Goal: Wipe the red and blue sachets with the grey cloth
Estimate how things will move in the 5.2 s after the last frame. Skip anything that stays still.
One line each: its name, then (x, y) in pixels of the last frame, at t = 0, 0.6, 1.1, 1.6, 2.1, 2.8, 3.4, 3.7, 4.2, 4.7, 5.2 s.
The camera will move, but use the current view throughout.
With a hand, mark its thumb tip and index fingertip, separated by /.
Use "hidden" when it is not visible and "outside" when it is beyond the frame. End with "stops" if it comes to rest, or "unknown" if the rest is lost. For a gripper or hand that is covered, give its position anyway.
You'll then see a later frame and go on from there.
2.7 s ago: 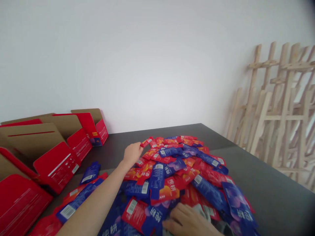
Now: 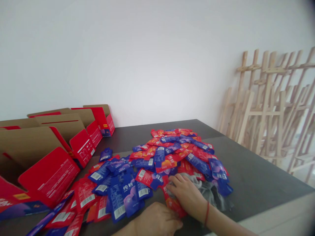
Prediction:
grey cloth: (206, 193) (206, 191) (204, 193) (204, 195) (206, 196) (206, 193) (208, 195) (210, 196) (211, 194) stops
red sachet: (174, 202) (174, 197) (174, 206) (180, 207) (185, 210) (181, 212) (181, 213) (180, 206) (170, 200) (123, 187) (117, 188)
left hand: (180, 232)/(182, 231) (176, 223)/(179, 223) (173, 223)/(171, 208) (176, 215)/(185, 205) (182, 212)/(184, 212) (181, 235)/(182, 226) outside/(178, 226) (184, 222)/(182, 217) (176, 220)/(177, 212) (110, 207)/(124, 193) (139, 182)/(143, 172)
right hand: (170, 195)/(167, 191) (179, 195)/(172, 191) (172, 196)/(169, 194) (193, 187)/(185, 177) (194, 194)/(185, 184) (178, 198)/(172, 194) (180, 201)/(174, 196) (186, 193)/(182, 189) (184, 186)/(182, 181) stops

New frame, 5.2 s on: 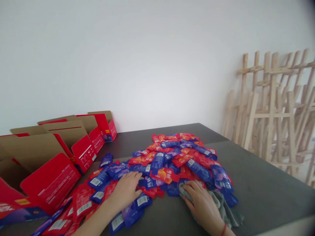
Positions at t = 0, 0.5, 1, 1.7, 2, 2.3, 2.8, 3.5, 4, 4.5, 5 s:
grey cloth: (216, 205) (206, 202) (209, 199) (206, 190) (206, 201) (209, 204) (209, 207) (210, 208) (209, 207) (205, 204) (208, 204)
red sachet: (152, 191) (152, 191) (152, 191) (172, 210) (174, 214) (174, 213) (173, 215) (168, 208) (170, 206) stops
blue sachet: (152, 182) (156, 186) (160, 187) (178, 177) stops
left hand: (137, 189)/(142, 178) (148, 191)/(150, 168) (147, 194)/(154, 173) (160, 224)/(166, 202) (171, 235)/(171, 227) (175, 233)/(173, 225) (175, 228)/(170, 229) (164, 222)/(165, 190) (159, 227)/(162, 229) (165, 227)/(164, 229) (169, 225)/(169, 221)
right hand: (184, 196)/(181, 190) (173, 203)/(165, 196) (182, 188)/(175, 183) (182, 177)/(176, 173) (177, 204)/(171, 200) (178, 195)/(171, 193) (177, 207)/(170, 201) (186, 219)/(169, 207) (176, 214)/(170, 208) (174, 217)/(169, 211) (178, 214)/(170, 207)

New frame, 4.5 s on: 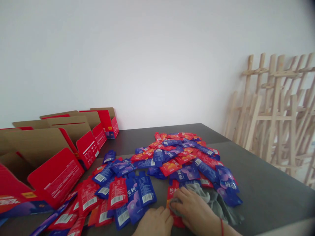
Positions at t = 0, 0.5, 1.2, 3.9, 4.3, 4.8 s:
grey cloth: (209, 202) (212, 203) (212, 200) (215, 207) stops
red sachet: (174, 203) (178, 203) (128, 184) (109, 189) stops
red sachet: (142, 156) (142, 156) (142, 156) (173, 206) (172, 199) (173, 201)
left hand: (169, 224)/(167, 226) (173, 222)/(173, 218) (110, 200)/(123, 192) (178, 227)/(174, 227) (180, 227)/(181, 219) (166, 227)/(171, 223)
right hand: (179, 214)/(173, 209) (182, 211)/(174, 204) (187, 197)/(176, 186) (187, 211)/(175, 203) (191, 198)/(179, 185) (191, 220)/(171, 209)

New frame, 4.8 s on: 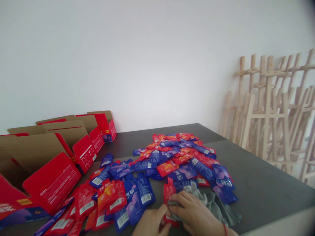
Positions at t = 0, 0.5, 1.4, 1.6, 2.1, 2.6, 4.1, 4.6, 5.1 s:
grey cloth: (209, 205) (209, 203) (209, 200) (206, 196) (207, 195) (205, 194) (207, 202) (206, 200) (210, 205)
red sachet: (170, 202) (170, 205) (161, 202) (132, 185) (115, 188) stops
blue sachet: (144, 165) (144, 165) (144, 165) (144, 165) (144, 165) (146, 164) (174, 208) stops
left hand: (164, 228)/(169, 224) (167, 224)/(168, 226) (160, 212)/(161, 216) (124, 207)/(136, 201) (136, 176)/(136, 177) (142, 164)/(146, 166) (183, 231)/(174, 231) unknown
right hand: (189, 220)/(169, 210) (177, 211)/(169, 207) (189, 205)/(173, 193) (189, 204)/(173, 190) (188, 204)/(172, 191) (188, 204)/(173, 190) (185, 214)/(173, 210) (184, 210)/(172, 202) (185, 206)/(172, 198)

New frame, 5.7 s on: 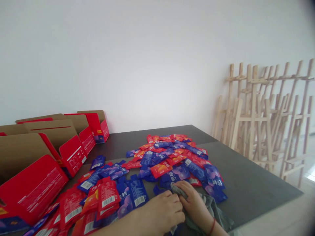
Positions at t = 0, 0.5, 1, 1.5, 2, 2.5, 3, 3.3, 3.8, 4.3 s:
grey cloth: (208, 210) (202, 206) (202, 205) (201, 203) (201, 200) (199, 198) (198, 199) (197, 197) (196, 197) (203, 205)
blue sachet: (165, 203) (167, 206) (167, 207) (167, 206) (163, 204) (115, 186) (119, 184) (121, 182) (124, 180) (124, 180)
red sachet: (132, 165) (132, 165) (132, 165) (132, 165) (132, 165) (132, 165) (132, 165) (137, 164) (134, 172) (172, 212)
left hand: (178, 227)/(180, 222) outside/(166, 235) outside (177, 229)/(173, 229) (166, 220)/(170, 215) (110, 205)/(119, 200) (133, 169)/(130, 166) (141, 167)/(139, 164) (124, 173)/(128, 174) (165, 222)/(169, 216)
right hand: (181, 197)/(172, 189) (179, 222)/(167, 216) (179, 230)/(171, 230) (179, 208)/(165, 202) (182, 209)/(167, 197) (183, 211)/(167, 198) (183, 211)/(167, 197) (184, 210)/(167, 196) (182, 210)/(166, 197) (184, 218)/(169, 212)

